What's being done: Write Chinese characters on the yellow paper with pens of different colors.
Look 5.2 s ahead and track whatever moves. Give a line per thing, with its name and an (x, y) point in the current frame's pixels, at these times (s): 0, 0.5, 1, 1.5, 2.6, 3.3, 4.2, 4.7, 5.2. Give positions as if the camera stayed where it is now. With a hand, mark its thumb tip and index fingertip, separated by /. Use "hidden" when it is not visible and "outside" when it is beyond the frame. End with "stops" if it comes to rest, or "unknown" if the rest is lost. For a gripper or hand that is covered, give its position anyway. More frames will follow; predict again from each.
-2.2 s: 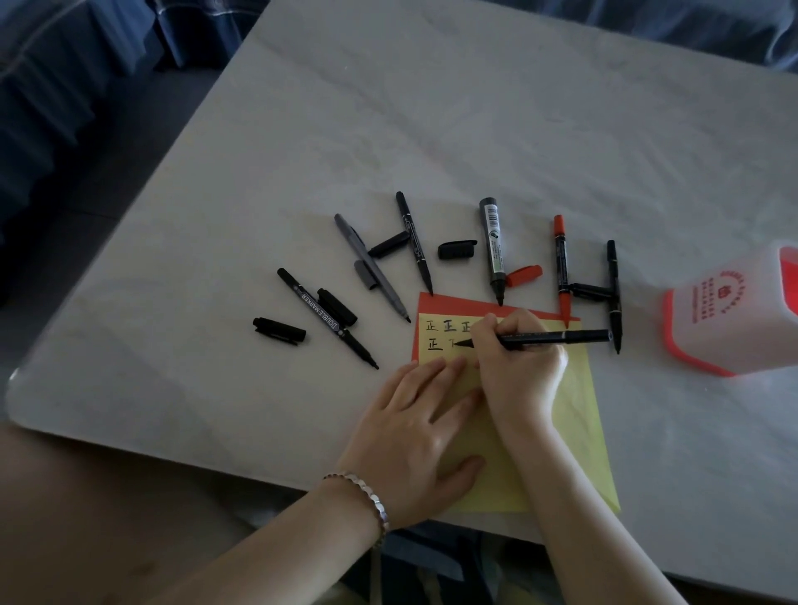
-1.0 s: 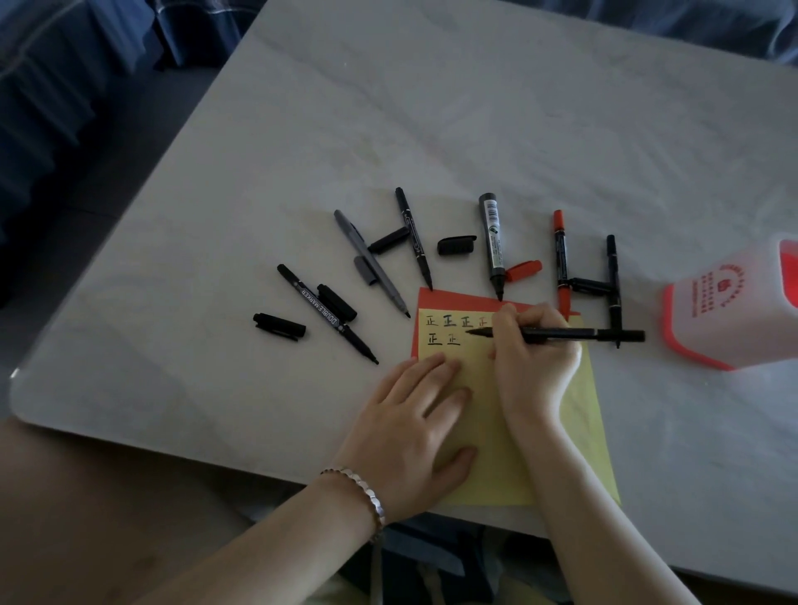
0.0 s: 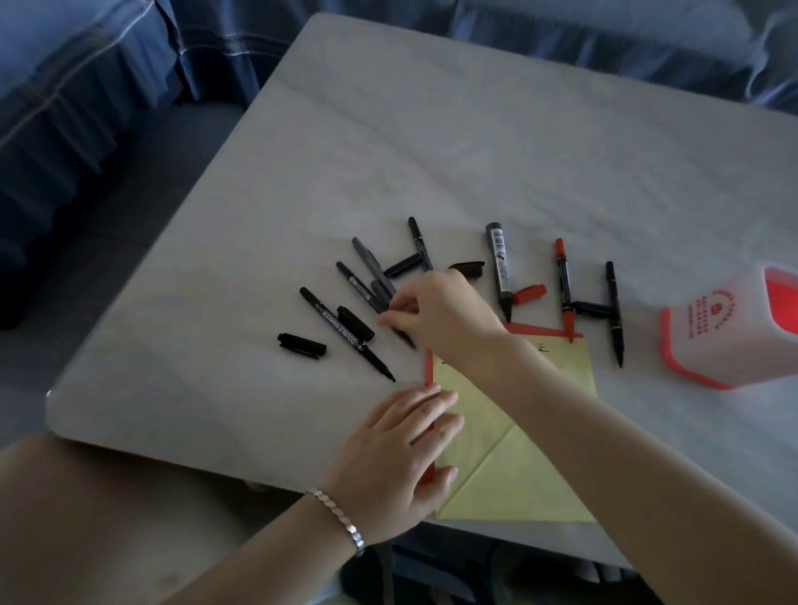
gray pen: (382, 278) (387, 287) (417, 294) (632, 355) (567, 366) (565, 367) (567, 366) (577, 368) (605, 344)
left hand: (457, 466)/(458, 421) (455, 470)/(458, 422) (455, 469)/(457, 422) (460, 470)/(460, 429) (491, 468)/(494, 413) (490, 469)/(493, 414) (490, 469)/(493, 414) (490, 468)/(492, 415) (477, 460)/(478, 429)
right hand: (374, 308)/(386, 308) (396, 300)/(404, 286) (423, 317)/(431, 303) (562, 356)/(563, 349) (508, 328)/(508, 361) (504, 335)/(508, 366) (504, 337)/(507, 367) (519, 335)/(520, 363) (548, 321)/(549, 307)

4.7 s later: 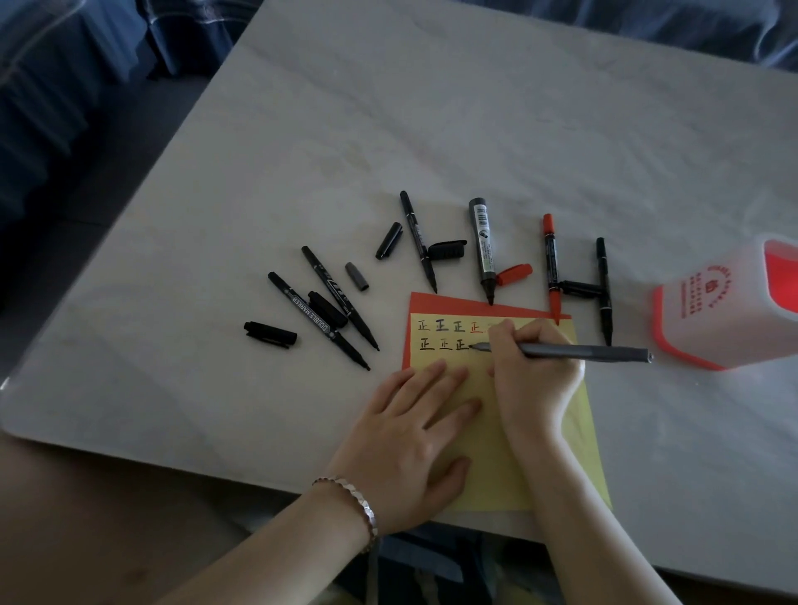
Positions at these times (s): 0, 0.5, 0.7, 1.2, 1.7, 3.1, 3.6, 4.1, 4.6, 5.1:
gray pen: (561, 352) (591, 326) (588, 240) (384, 268) stops
black twin-tip marker: (419, 241) (419, 241) (419, 241) (419, 241) (416, 238) (574, 336) (563, 346) stops
left hand: (470, 457)/(474, 403) (456, 450)/(458, 417) (448, 450)/(454, 418) (428, 451)/(446, 411) (428, 451)/(446, 412) (478, 463)/(480, 410) (481, 462)/(487, 409) stops
right hand: (502, 318)/(502, 348) (531, 303)/(531, 289) (524, 262)/(511, 266) (376, 275)/(401, 281) (423, 250)/(434, 245) (504, 296)/(513, 323) (509, 310)/(510, 346) stops

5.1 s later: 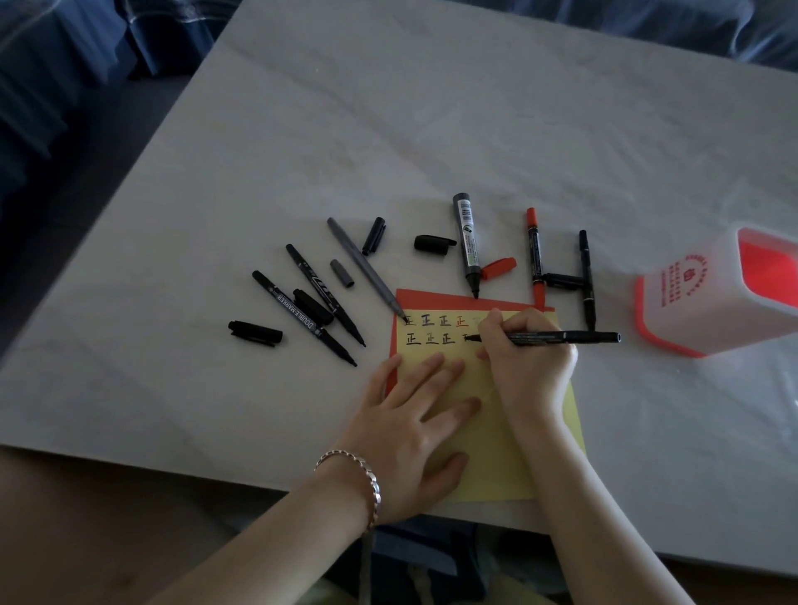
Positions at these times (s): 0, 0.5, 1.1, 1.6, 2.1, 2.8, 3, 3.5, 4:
black twin-tip marker: (544, 337) (542, 337) (582, 332) (458, 254) (404, 268) stops
thick black marker with white label: (469, 243) (469, 243) (469, 243) (469, 243) (464, 234) (568, 279) (635, 338) (577, 341) (568, 342)
left hand: (467, 453)/(473, 401) (468, 453)/(474, 400) (455, 447)/(457, 412) (438, 450)/(455, 402) (435, 450)/(453, 404) (432, 449)/(451, 406) (439, 448)/(451, 417) (492, 450)/(491, 393) (487, 457)/(493, 393)
right hand: (489, 309)/(493, 342) (489, 312)/(493, 344) (517, 291)/(526, 305) (448, 279)/(459, 294) (450, 252)/(461, 250) (542, 305)/(532, 304) (573, 327)/(580, 326) (507, 306)/(516, 307) (510, 311)/(522, 339)

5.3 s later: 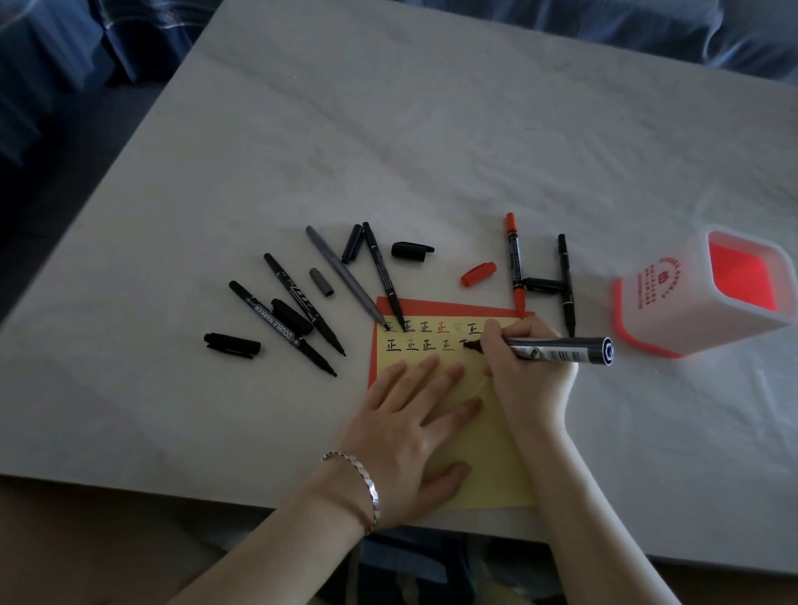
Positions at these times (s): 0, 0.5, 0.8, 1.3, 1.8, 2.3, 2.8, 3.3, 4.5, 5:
thick black marker with white label: (544, 349) (541, 350) (554, 349) (597, 321) (472, 245) (459, 265) stops
red twin-tip marker: (515, 264) (515, 264) (515, 264) (515, 264) (515, 264) (515, 264) (578, 248) (659, 358) (578, 359) (583, 360)
left hand: (471, 462)/(475, 399) (471, 461)/(475, 397) (471, 462)/(474, 399) (468, 461)/(474, 395) (469, 466)/(476, 400) (467, 466)/(474, 400) (465, 472)/(474, 404) (477, 466)/(471, 408) (489, 467)/(489, 404) (490, 467)/(489, 404)
right hand: (488, 319)/(497, 346) (484, 325)/(497, 350) (505, 326)/(510, 351) (543, 302)/(546, 301) (450, 249)/(469, 270) (524, 256)/(531, 254) (543, 265)/(542, 246) (571, 334)/(565, 323) (521, 317)/(521, 353) (524, 324)/(525, 356)

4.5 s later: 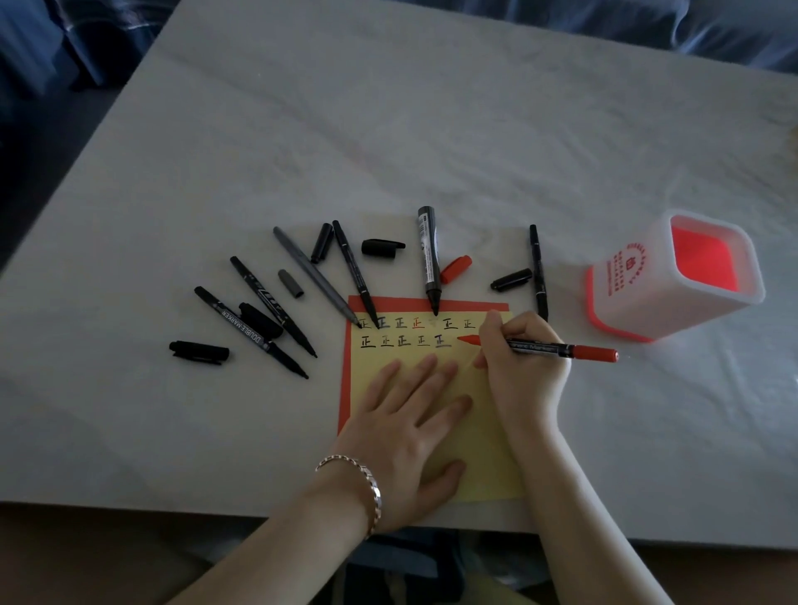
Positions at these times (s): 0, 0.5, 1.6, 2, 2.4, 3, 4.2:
red twin-tip marker: (540, 348) (547, 350) (554, 352) (581, 347) (541, 244) (484, 267) (484, 267)
black twin-tip marker: (540, 274) (540, 274) (540, 274) (540, 274) (540, 274) (542, 279) (582, 335)
right hand: (492, 309)/(492, 345) (495, 316)/(497, 348) (503, 321)/(504, 350) (522, 298)/(526, 313) (511, 252)/(509, 278) (542, 281)/(559, 268) (524, 291)/(517, 332)

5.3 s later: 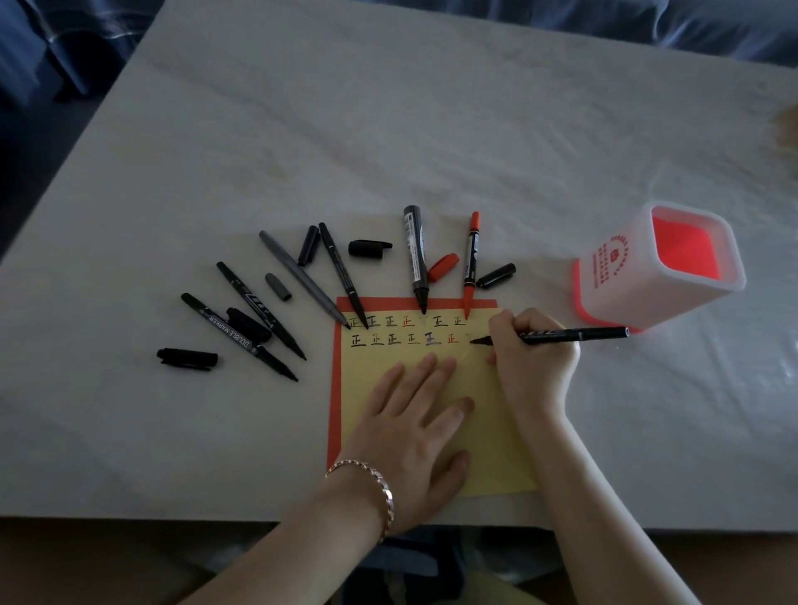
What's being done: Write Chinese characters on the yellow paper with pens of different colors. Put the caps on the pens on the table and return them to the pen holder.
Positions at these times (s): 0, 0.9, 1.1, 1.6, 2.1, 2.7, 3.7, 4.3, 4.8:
black twin-tip marker: (551, 336) (557, 338) (563, 340) (592, 349) (580, 343) (623, 338) (691, 363) (615, 351) (589, 370)
black marker cap: (496, 276) (496, 276) (496, 276) (496, 276) (496, 276) (496, 276) (496, 283) (443, 333) (472, 360)
left hand: (469, 450)/(466, 400) (469, 450)/(466, 400) (469, 450)/(465, 402) (469, 452)/(465, 403) (466, 455)/(464, 407) (476, 437)/(486, 380) (501, 290)/(512, 283) (466, 351)/(472, 327) (519, 383)/(519, 372)
right hand: (502, 310)/(501, 343) (507, 308)/(504, 342) (511, 315)/(511, 346) (540, 313)/(530, 345) (528, 309)/(525, 342) (555, 294)/(566, 306) (688, 332)/(656, 340) (636, 310)/(593, 342) (596, 324)/(584, 372)

